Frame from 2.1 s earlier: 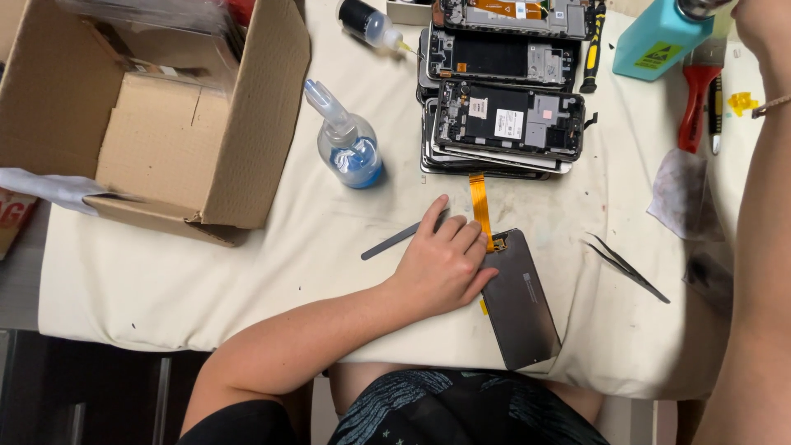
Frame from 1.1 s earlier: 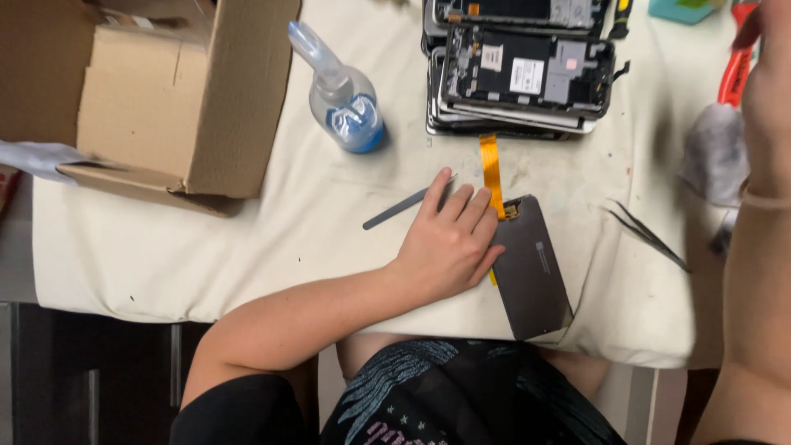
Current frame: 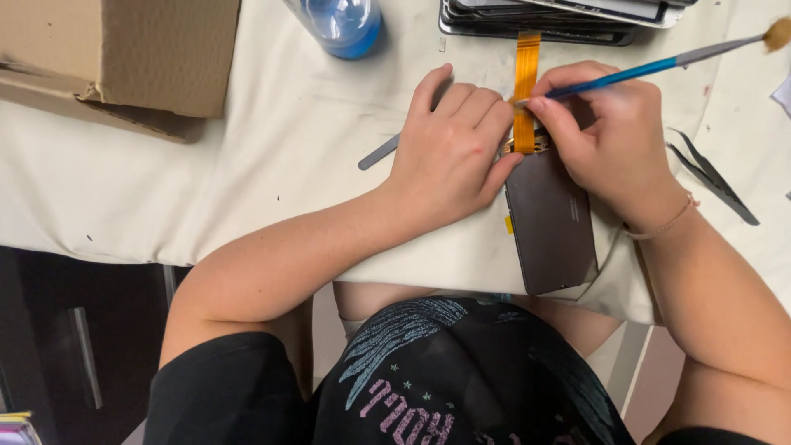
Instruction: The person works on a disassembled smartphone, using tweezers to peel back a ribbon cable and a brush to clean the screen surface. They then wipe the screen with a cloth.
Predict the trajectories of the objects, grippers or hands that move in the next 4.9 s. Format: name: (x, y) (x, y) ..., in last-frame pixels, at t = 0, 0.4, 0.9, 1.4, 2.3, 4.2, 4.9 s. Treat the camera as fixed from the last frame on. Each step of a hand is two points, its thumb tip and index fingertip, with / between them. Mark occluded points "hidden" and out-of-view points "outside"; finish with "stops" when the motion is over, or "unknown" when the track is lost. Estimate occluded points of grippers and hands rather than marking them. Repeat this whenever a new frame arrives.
phone screen panel with orange ribbon cable: (551, 219) (552, 215) (552, 214) (552, 214) (558, 211) (585, 138) (601, 121)
blue double-ended brush: (649, 69) (640, 86) (632, 93) (663, 44) (663, 205) hidden (632, 81)
left hand: (519, 159)/(503, 119) (516, 156)/(504, 127) (521, 156)/(519, 121) (522, 150)/(505, 135) (526, 149)/(509, 136) (541, 186)/(521, 146) (517, 232)/(509, 142)
right hand: (538, 95)/(539, 100) (546, 64)/(538, 68) (552, 48)/(540, 46) (548, 64)/(537, 74) (571, 159)/(559, 161) outside (545, 103)/(542, 123)

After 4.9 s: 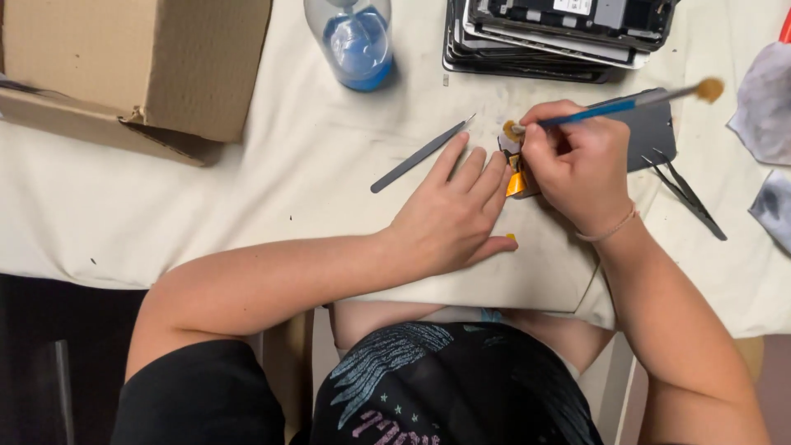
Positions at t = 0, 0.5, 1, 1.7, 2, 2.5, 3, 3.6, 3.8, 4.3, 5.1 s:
phone screen panel with orange ribbon cable: (587, 143) (588, 144) (588, 145) (593, 144) (592, 145) (575, 149) stops
blue double-ended brush: (611, 109) (616, 117) (642, 130) (689, 127) (690, 125) (629, 140) (625, 177) (665, 154) (638, 157) (724, 123) (760, 123)
left hand: (518, 245)/(507, 163) (502, 192)/(503, 168) (503, 192)/(503, 171) (495, 189)/(543, 162) (524, 186)/(523, 167) (482, 184)/(506, 166) (500, 189)/(494, 169) (494, 183)/(487, 177) stops
right hand: (537, 129)/(534, 146) (535, 130)/(526, 131) (552, 133)/(543, 133) (605, 136)/(583, 137) (609, 135)/(585, 145) (557, 157)/(537, 161) (551, 181)/(533, 188) (572, 164)/(555, 167) (565, 156)/(542, 157) (631, 118)/(612, 137) (667, 127)/(640, 121)

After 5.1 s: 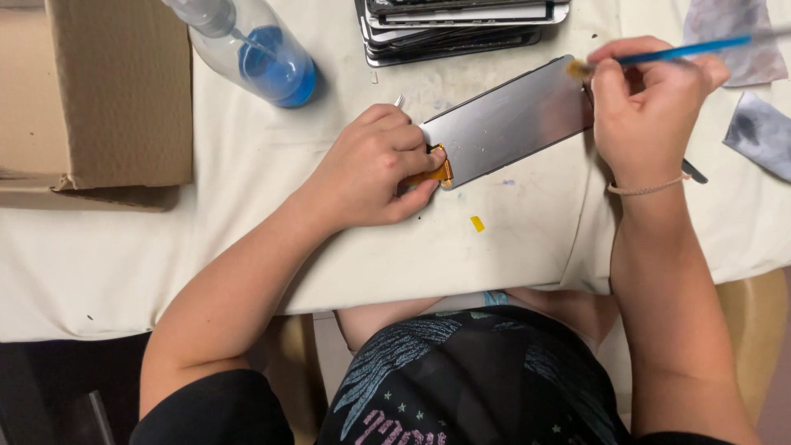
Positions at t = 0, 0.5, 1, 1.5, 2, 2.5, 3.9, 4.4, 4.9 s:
blue double-ended brush: (704, 48) (714, 75) (679, 114) (643, 107) (646, 115) (593, 106) hidden hidden (678, 14)
right hand: (610, 72)/(582, 72) (622, 91)/(590, 104) (606, 109)/(578, 120) (569, 110)/(558, 131) (572, 122)/(554, 134) (522, 127)/(515, 131) unknown

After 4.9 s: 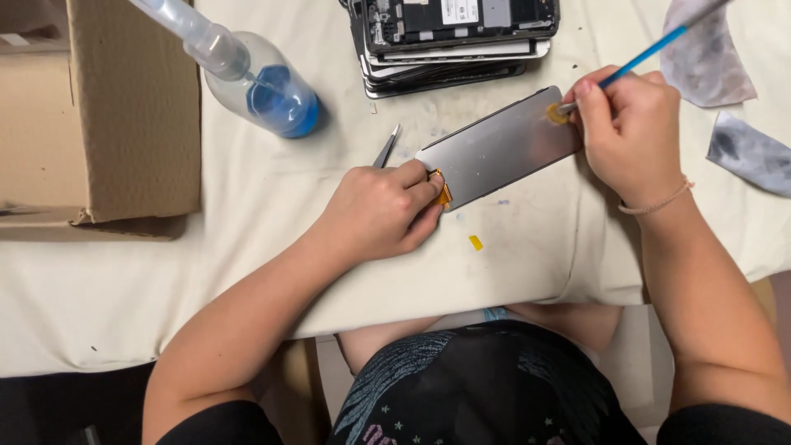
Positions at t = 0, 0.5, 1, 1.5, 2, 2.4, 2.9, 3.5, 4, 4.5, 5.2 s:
blue double-ended brush: (650, 51) (620, 86) (570, 113) (504, 143) (536, 139) (556, 169) (617, 138) (675, 87) (641, 99) outside (750, 184)
stained white cleaning cloth: (704, 56) (704, 56) (704, 56) (704, 56) (704, 56) (704, 56) (704, 56) (704, 56) (704, 56) (704, 56) (670, 64)
right hand: (582, 84)/(571, 127) (553, 106)/(537, 139) (507, 121)/(496, 142) (447, 148)/(442, 156) (471, 151)/(467, 163) (484, 161)/(476, 171) (540, 141)/(520, 156) (596, 94)/(574, 117) (586, 140)/(593, 178) (713, 66)/(765, 43) (670, 96)/(674, 97)

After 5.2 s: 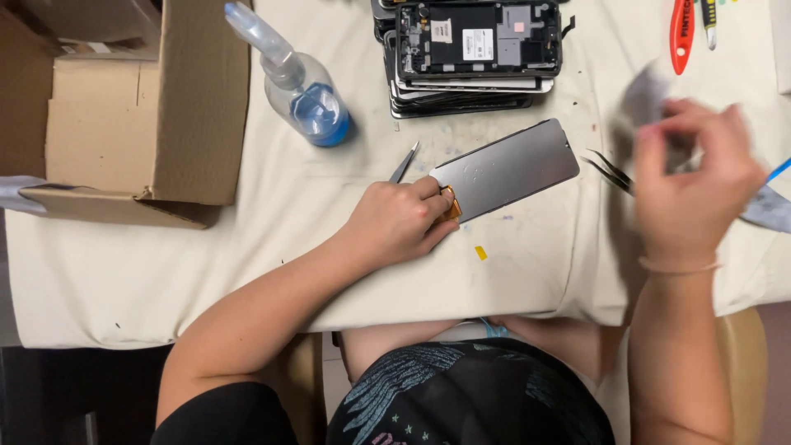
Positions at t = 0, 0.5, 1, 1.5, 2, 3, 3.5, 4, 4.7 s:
stained white cleaning cloth: (653, 105) (500, 197) (514, 192) (467, 176) (472, 179) (486, 192) (487, 172) (513, 163) (478, 183)
left hand: (453, 225)/(439, 207) (449, 227)/(442, 208) (449, 227)/(440, 211) (441, 218)/(438, 215) (435, 222)/(435, 230) (456, 227)/(438, 213) (454, 226)/(436, 215) (451, 230)/(432, 202) (452, 232)/(426, 158)
right hand: (654, 132)/(657, 133) (502, 233)/(484, 194) (496, 238)/(472, 191) (475, 227)/(437, 174) (478, 229)/(432, 183) (497, 248)/(464, 188) (477, 223)/(448, 165) (488, 220)/(466, 157) (488, 238)/(454, 161)

